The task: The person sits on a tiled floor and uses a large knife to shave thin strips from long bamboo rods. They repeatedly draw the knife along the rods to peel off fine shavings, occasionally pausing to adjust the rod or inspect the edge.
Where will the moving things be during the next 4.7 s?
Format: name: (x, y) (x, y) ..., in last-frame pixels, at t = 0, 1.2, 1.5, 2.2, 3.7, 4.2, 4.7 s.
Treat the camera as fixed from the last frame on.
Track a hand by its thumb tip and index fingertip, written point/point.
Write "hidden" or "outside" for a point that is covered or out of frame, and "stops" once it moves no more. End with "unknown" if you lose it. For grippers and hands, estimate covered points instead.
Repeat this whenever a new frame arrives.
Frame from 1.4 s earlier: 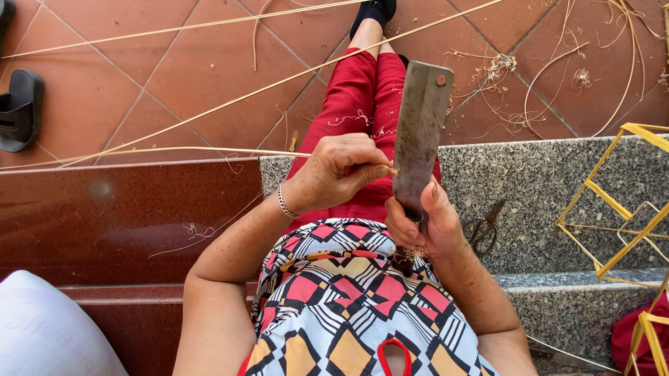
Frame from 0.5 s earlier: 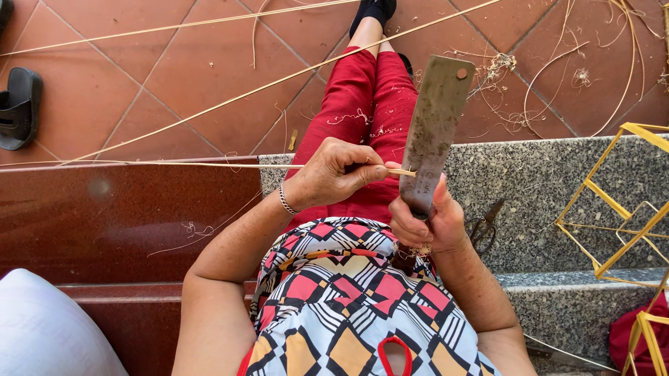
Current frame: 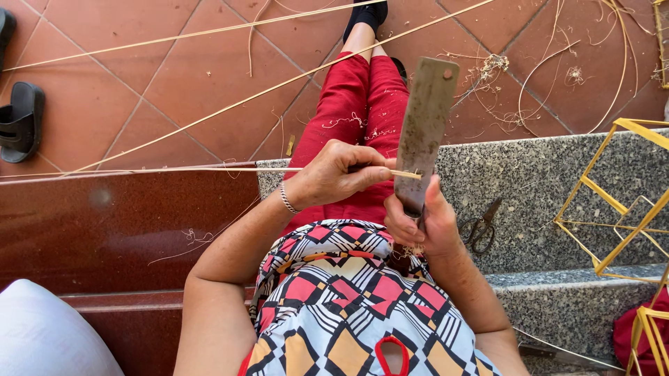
cleaver with wooden handle: (419, 153) (425, 150) (422, 149) (415, 149) (484, 140) (501, 136) (514, 135)
long bamboo strip: (235, 169) (249, 166) (249, 164) (257, 174) (382, 138) (381, 128) (376, 114)
left hand: (385, 172)/(385, 171) (372, 176)/(371, 177) (373, 177)/(374, 178) (388, 173)/(386, 172) (344, 120)/(346, 121) (268, 87)/(275, 91) (122, 37)/(145, 41)
right hand: (444, 176)/(389, 164) (442, 183)/(389, 163) (437, 182)/(381, 177) (434, 172)/(387, 170) (506, 137)/(460, 133) (526, 133)/(483, 127) (547, 127)/(502, 117)

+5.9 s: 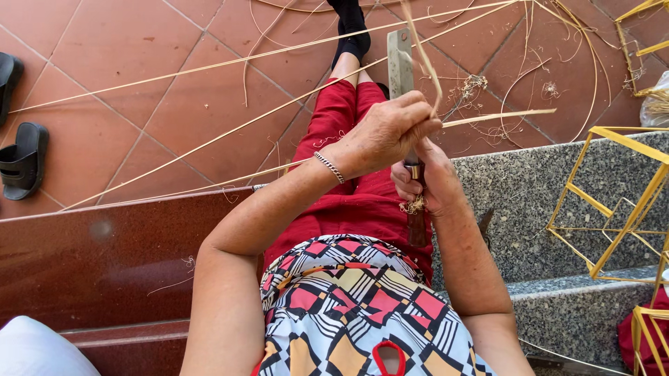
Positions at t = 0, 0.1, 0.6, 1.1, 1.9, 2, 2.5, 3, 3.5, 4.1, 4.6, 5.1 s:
cleaver with wooden handle: (407, 131) (412, 130) (469, 119) (538, 122) (419, 126) (402, 122) (374, 113) (414, 111) (499, 112) (411, 105) (352, 106) (374, 100)
long bamboo strip: (314, 159) (315, 156) (373, 122) (369, 109) (383, 104) (383, 110) (391, 104) (359, 103) (346, 101) (365, 92) (368, 94) (354, 103)
left hand: (438, 128)/(428, 122) (427, 114)/(420, 110) (271, 95)/(300, 108) (93, 79)/(119, 85) (149, 37)/(191, 45) (151, 33)/(196, 46) (393, 111)/(370, 94) (280, 61)/(301, 68) (115, 57)/(139, 55) (150, 32)/(178, 27) (296, 62)/(264, 18) (334, 63)/(338, 77)
right hand: (422, 129)/(400, 147) (433, 122)/(406, 136) (494, 111)/(454, 115) (568, 108)/(525, 113) (440, 118)/(406, 119) (417, 109)/(390, 120) (379, 110)/(367, 120) (432, 96)/(400, 107) (524, 98)/(486, 103) (431, 100)/(393, 95) (360, 100)/(348, 108) (393, 88)/(368, 102)

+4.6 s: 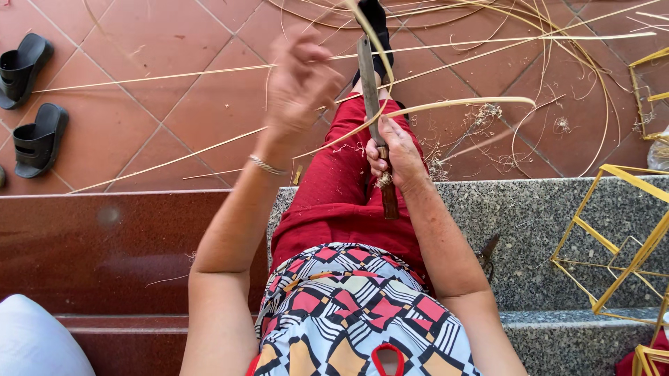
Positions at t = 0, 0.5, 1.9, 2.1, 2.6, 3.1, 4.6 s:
cleaver with wooden handle: (375, 123) (399, 119) (381, 129) (376, 130) (387, 135) (431, 129) (384, 137)
long bamboo strip: (392, 114) (380, 119) (389, 117) (387, 121) (401, 120) (383, 126) (390, 125)
left hand: (339, 75)/(314, 33) (368, 80)/(368, 94) (242, 47)/(262, 56) (263, 57)/(281, 51) (391, 106)/(384, 106) (323, 92)/(322, 94) (298, 89)/(295, 79)
right hand: (384, 118)/(371, 124) (418, 111)/(393, 121) (394, 120)/(369, 124) (384, 123)/(367, 127) (395, 124)/(382, 141) (449, 119)/(415, 125) (393, 130)/(376, 132)

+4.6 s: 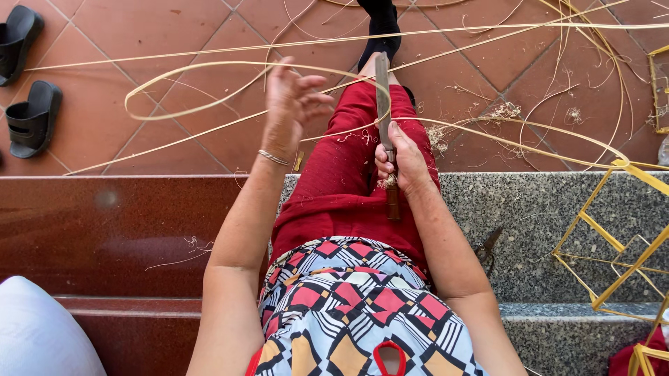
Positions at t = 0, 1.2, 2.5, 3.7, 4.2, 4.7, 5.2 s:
cleaver with wooden handle: (386, 131) (392, 129) (351, 126) (450, 70) (524, 155) (487, 128) (454, 150)
long bamboo strip: (392, 118) (384, 127) (392, 174) (363, 232) (396, 203) (468, 230) (504, 177)
thin curved bamboo strip: hidden hidden (121, 158) (110, 182) (162, 197) (326, 192) (326, 192)
left hand: (297, 78)/(294, 67) (307, 91)/(318, 99) (376, 157)/(365, 145) (347, 163)/(356, 170) (337, 115)/(342, 112) (426, 220)/(449, 196) (440, 181)/(466, 162)
right hand: (395, 123)/(377, 125) (403, 119)/(382, 123) (370, 143)/(361, 105) (449, 91)/(487, 47) (544, 100)/(559, 92) (479, 133)/(493, 119) (454, 160)/(448, 165)

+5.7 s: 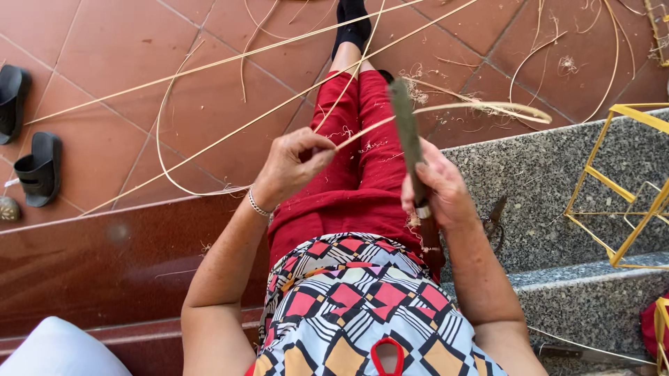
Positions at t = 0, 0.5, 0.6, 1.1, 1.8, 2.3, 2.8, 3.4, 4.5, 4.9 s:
cleaver with wooden handle: (414, 159) (388, 160) (406, 172) (630, 87) (380, 172) (377, 174) (399, 158) (401, 150) (418, 149) (375, 168)
long bamboo strip: (387, 121) (366, 158) (366, 159) (397, 100) (387, 141) (388, 151) (378, 154) (376, 149) (364, 152) (356, 148)
left hand: (330, 152)/(330, 148) (288, 185)/(296, 174) (272, 192)/(281, 180) (226, 202)/(224, 198) (318, 168)/(320, 171) (313, 185)/(315, 180) (280, 200)/(283, 193) (217, 219)/(219, 208) (175, 228)/(176, 217) (180, 228)/(184, 218)
right hand: (422, 165)/(409, 136) (395, 166)/(374, 144) (411, 160)/(387, 139) outside (387, 166)/(367, 154) (381, 169)/(371, 161) (405, 156)/(396, 147) (410, 148)/(398, 137) (418, 143)/(410, 138) (376, 159)/(362, 148)

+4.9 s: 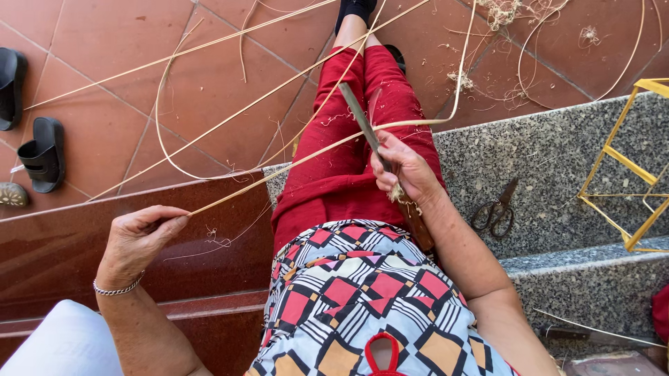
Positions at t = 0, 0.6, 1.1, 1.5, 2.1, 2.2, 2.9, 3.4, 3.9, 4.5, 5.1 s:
cleaver with wooden handle: (380, 155) (376, 169) (377, 167) (389, 159) (405, 139) (400, 142) (404, 141) (424, 130) (420, 131) (390, 151) (407, 137)
long bamboo strip: (361, 134) (383, 147) (386, 147) (370, 158) (358, 162) (353, 162) (343, 167) (355, 159) (356, 156) (364, 163) (347, 172)
left hand: (183, 220)/(186, 209) (353, 159)/(358, 153) (354, 171)/(357, 164) (344, 177)/(350, 175) (309, 191)/(315, 190) (304, 192)/(311, 191) (288, 196)/(292, 196) (328, 167)/(335, 159) (344, 157)/(342, 156) (355, 171)/(361, 173) (317, 190)/(323, 196)
right hand: (381, 145)/(367, 133) (378, 168)/(367, 145) (380, 165)/(376, 154) (389, 157)/(387, 150) (407, 140)/(404, 136) (403, 141)/(400, 135) (406, 140)/(406, 138) (426, 132)/(427, 125) (423, 132)/(424, 127) (396, 152)/(396, 143) (410, 142)/(413, 130)

